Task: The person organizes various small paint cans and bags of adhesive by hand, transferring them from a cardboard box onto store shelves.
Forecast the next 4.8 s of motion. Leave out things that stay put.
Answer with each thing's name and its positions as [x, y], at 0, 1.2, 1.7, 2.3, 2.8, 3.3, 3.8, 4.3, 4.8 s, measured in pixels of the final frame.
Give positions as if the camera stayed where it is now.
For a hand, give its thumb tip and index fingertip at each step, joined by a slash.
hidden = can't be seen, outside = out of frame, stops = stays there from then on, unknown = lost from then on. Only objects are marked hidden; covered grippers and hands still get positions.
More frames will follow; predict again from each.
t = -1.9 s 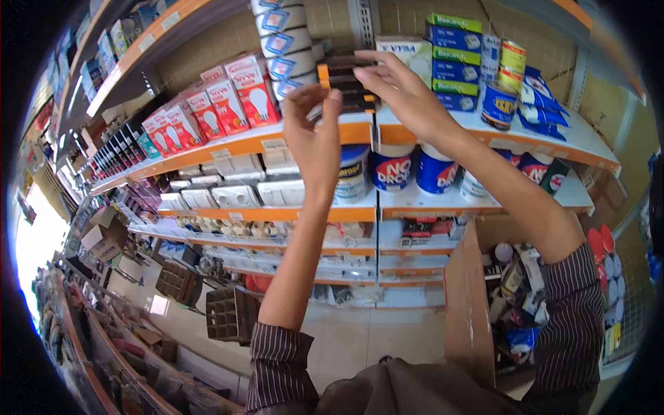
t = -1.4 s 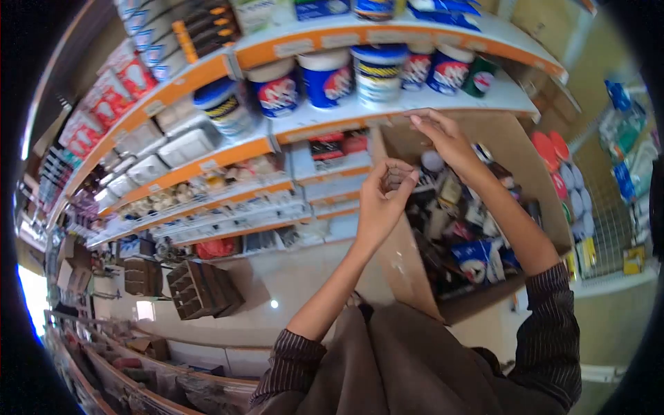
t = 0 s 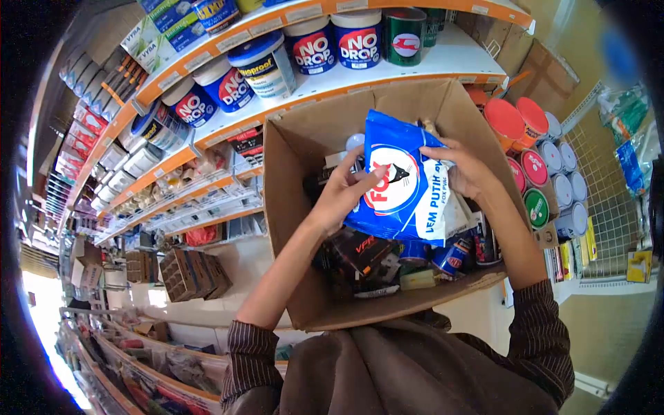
blue and white Fox glue bag: [400, 182] [395, 177] [396, 199] [447, 121] outside outside outside outside outside
left hand: [383, 171]/[376, 149] [365, 146]/[351, 128] [384, 132]/[378, 135] [427, 152]/[393, 119] outside outside outside outside outside
right hand: [426, 139]/[415, 143] [411, 175]/[403, 165] [401, 221]/[394, 183] [469, 142]/[449, 109] outside outside outside outside outside

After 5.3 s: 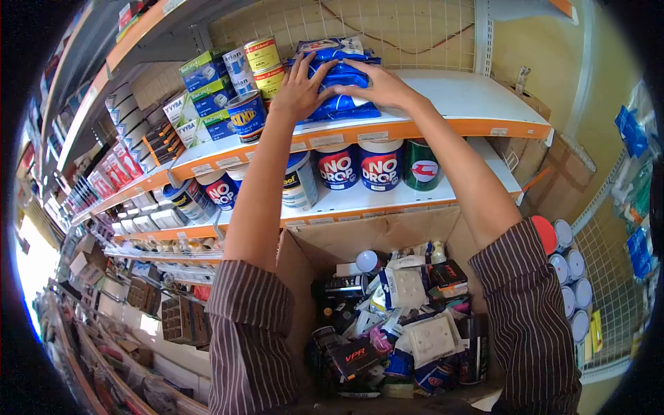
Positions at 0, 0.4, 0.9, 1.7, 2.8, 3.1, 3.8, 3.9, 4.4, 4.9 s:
white socket in blue-edged packet: [433, 338] [433, 338] [433, 338] [433, 338] [433, 338] [433, 338] [433, 338] [433, 338] [433, 341] [415, 330]
left hand: [338, 91]/[335, 59] [337, 112]/[343, 75] [334, 94]/[344, 62] [344, 102]/[320, 60] [326, 127]/[322, 92] [325, 132]/[320, 95] [392, 304]/[392, 294] [401, 313]/[397, 305] [417, 337]/[409, 335] [412, 336]/[400, 321]
right hand: [341, 93]/[347, 60] [352, 116]/[348, 73] [353, 92]/[346, 63] [342, 79]/[360, 56] [364, 90]/[356, 70] [368, 101]/[360, 72] [424, 291]/[418, 273] [429, 300]/[424, 284] [435, 329]/[438, 306] [422, 307]/[421, 294]

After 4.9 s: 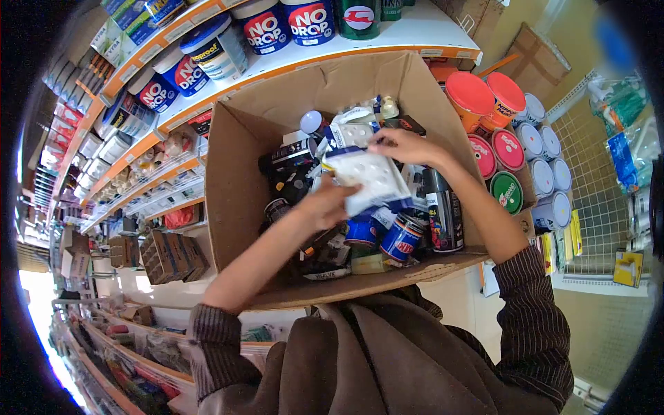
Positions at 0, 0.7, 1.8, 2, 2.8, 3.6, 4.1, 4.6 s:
white socket in blue-edged packet: [366, 179] [266, 153] [260, 146] [259, 145] hidden hidden hidden hidden
white socket in blue-edged packet: hidden [379, 205] [288, 163] [287, 162] [263, 159] [234, 169] [228, 168] [229, 164]
white socket in blue-edged packet: hidden hidden [407, 191] [410, 193] [306, 154] [264, 139] [262, 138] [268, 139]
white switch in clear packet: hidden [353, 182] [353, 182] [353, 182] hidden [358, 182] [351, 165] [356, 131]
left hand: [363, 185]/[349, 171] [256, 151]/[269, 148] [293, 162]/[291, 159] [293, 163]/[291, 157] [263, 151]/[292, 151] [252, 147]/[266, 150] [253, 148]/[261, 149] [258, 149]/[255, 148]
right hand: [371, 152]/[370, 142] [394, 207]/[378, 190] [402, 192]/[379, 174] [416, 187]/[402, 179] [334, 171]/[333, 167] [362, 192]/[360, 163] [350, 178]/[345, 158] [356, 124]/[350, 125]

